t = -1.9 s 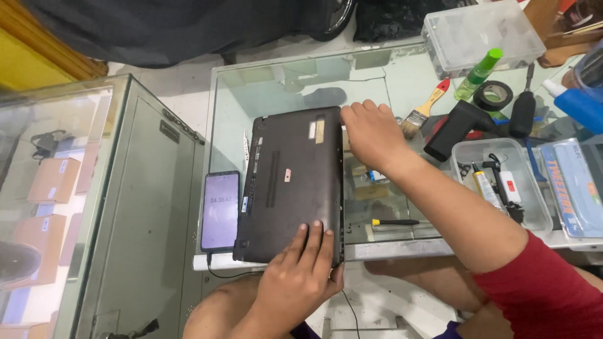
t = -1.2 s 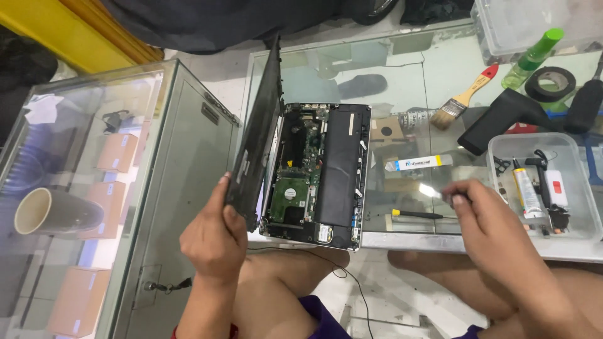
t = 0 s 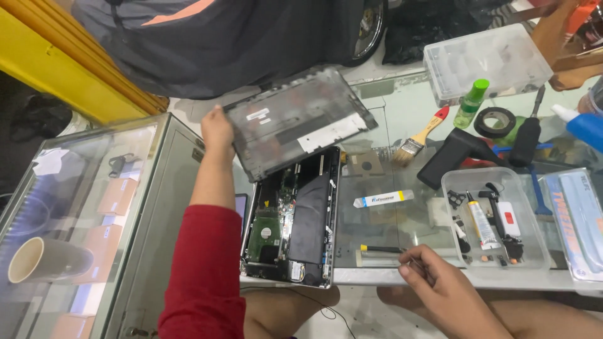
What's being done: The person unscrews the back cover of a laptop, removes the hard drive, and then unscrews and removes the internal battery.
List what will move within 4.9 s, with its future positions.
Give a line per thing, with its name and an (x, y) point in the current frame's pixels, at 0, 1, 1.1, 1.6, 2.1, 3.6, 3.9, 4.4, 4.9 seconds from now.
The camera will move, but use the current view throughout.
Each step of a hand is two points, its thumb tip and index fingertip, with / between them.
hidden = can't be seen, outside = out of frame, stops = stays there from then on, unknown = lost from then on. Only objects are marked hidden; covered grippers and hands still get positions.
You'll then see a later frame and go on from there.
black laptop back cover: (300, 122) (352, 111) (352, 113) (338, 119) stops
plain metal pry tool: (415, 262) (416, 264) (422, 262) (407, 211) (411, 216) (411, 213) (411, 213) hidden hidden
left hand: (216, 106)/(225, 121) (292, 92)/(291, 93) (295, 94)/(287, 92) (245, 193)/(253, 185) (217, 231)/(227, 225) (225, 233)/(228, 228) (226, 234)/(229, 229) (225, 236)/(234, 230) (228, 238)/(235, 231)
right hand: (404, 269)/(401, 268) (409, 275)/(410, 271) (414, 269)/(410, 272) (425, 228)/(417, 205) (430, 223)/(409, 206) (353, 263)/(343, 256) (362, 263)/(352, 249) (392, 172)/(393, 174) (427, 173)/(409, 177)

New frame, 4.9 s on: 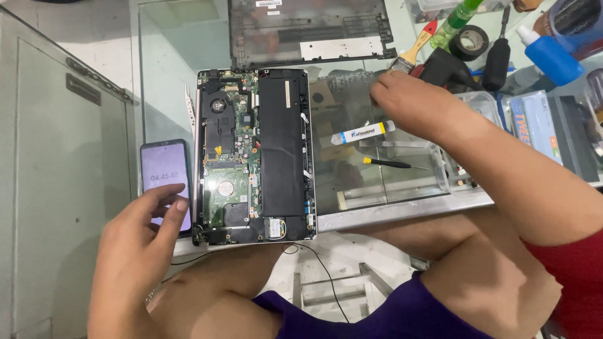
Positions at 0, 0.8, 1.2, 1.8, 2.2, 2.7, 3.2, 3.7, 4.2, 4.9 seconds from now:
plain metal pry tool: hidden (382, 144) (383, 144) (389, 143) (389, 143) (383, 144) (387, 132) (391, 123) stops
white, blue and yellow labelled pry blade: (363, 133) (363, 133) (363, 133) (363, 133) (363, 133) (363, 133) (370, 87) (377, 95) stops
black screwdriver with yellow cap: (390, 163) (390, 163) (390, 163) (390, 163) (390, 163) (390, 163) (390, 163) (376, 159) (372, 74) (373, 87)
left hand: (179, 204)/(183, 191) (192, 210)/(195, 194) (191, 211)/(193, 193) (195, 209)/(198, 192) (192, 211)/(195, 194) (196, 208)/(199, 191) (201, 208)/(204, 191) (200, 209)/(203, 192) (175, 197)/(180, 188) (217, 148)/(193, 158)
right hand: (407, 101)/(387, 106) (416, 152)/(408, 152) (435, 154)/(407, 155) (335, 192)/(332, 184) (401, 151)/(409, 155) (419, 147)/(403, 144) (387, 111)/(382, 106) (382, 163)/(385, 164) (378, 80)/(388, 74) (321, 240)/(325, 229)

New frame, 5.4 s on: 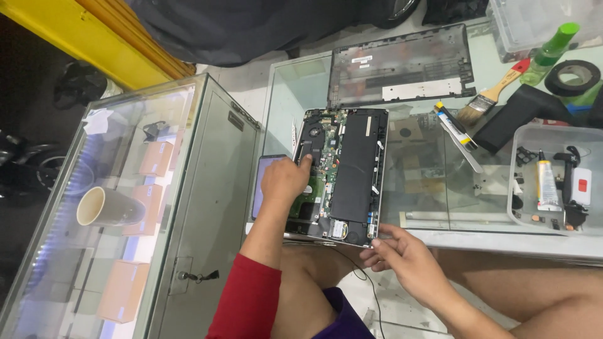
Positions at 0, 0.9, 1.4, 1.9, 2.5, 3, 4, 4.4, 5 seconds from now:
laptop: (339, 176) (350, 199) (371, 196) (376, 185) (377, 187) (378, 187) (384, 190) (374, 181) (374, 182)
left hand: (307, 155)/(292, 172) (316, 144)/(302, 166) (370, 140)/(359, 150) (373, 141)/(360, 143) (377, 143)/(354, 148) (325, 116)/(328, 113) (295, 129)/(293, 127) (300, 174)/(296, 174) (306, 207)/(299, 189)
right hand: (375, 242)/(374, 226) (361, 279)/(344, 256) (375, 275)/(356, 254) (365, 260)/(349, 238) (362, 256)/(348, 239) (369, 263)/(358, 256) (437, 249)/(441, 215) (426, 238)/(429, 207) (430, 239)/(446, 205)

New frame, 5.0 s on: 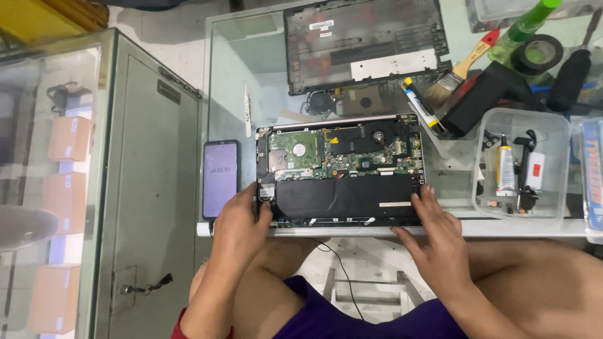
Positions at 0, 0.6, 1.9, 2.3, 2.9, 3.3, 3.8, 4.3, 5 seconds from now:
black screwdriver with yellow cap: (420, 98) (420, 98) (420, 98) (420, 98) (420, 98) (418, 87) (366, 197) (348, 243) (340, 256)
left hand: (265, 205)/(255, 183) (263, 189)/(254, 170) (238, 188)/(249, 184) (241, 190)/(251, 189) (251, 183)/(259, 186) (253, 188)/(260, 190) (319, 238)/(321, 189) (334, 258)/(349, 224) (325, 260)/(326, 250)

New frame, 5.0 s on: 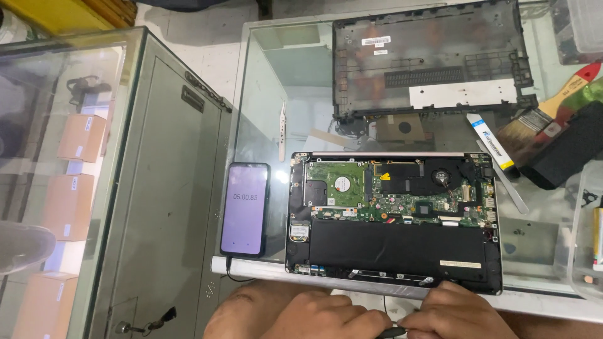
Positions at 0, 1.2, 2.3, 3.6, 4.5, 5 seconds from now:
black screwdriver with yellow cap: (391, 332) hidden (311, 133) (329, 150) (333, 143) (327, 143)
left hand: outside/(377, 327) outside/(380, 324) (312, 141)/(314, 114) (315, 159)/(329, 146) (335, 156)/(321, 145) (338, 144)/(316, 137)
right hand: (407, 332)/(399, 326) (340, 217)/(344, 159) (322, 155)/(313, 145) (323, 160)/(326, 152) (327, 157)/(320, 154) (335, 151)/(326, 144)

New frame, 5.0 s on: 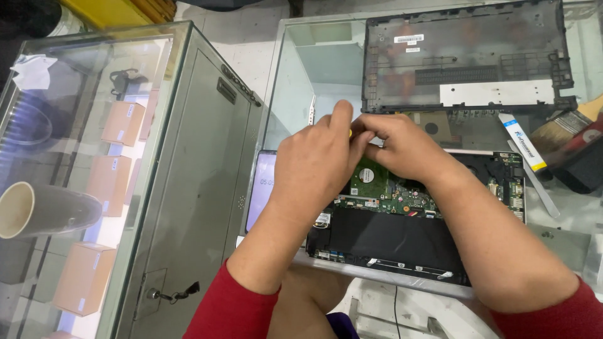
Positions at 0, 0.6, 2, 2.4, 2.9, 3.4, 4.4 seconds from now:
black screwdriver with yellow cap: (351, 136) (353, 134) (350, 136) (348, 134) (396, 137) (392, 181) hidden
left hand: (363, 137)/(341, 129) (349, 141)/(345, 138) (355, 137)/(337, 137) (354, 136)/(338, 134) (353, 160)/(358, 121) (384, 191)/(391, 175) (367, 193)/(372, 194)
right hand: (358, 145)/(350, 137) (358, 147)/(343, 142) (353, 151)/(347, 141) (359, 147)/(346, 134) (394, 158)/(385, 144) (386, 196)/(381, 185) (378, 203)/(384, 210)

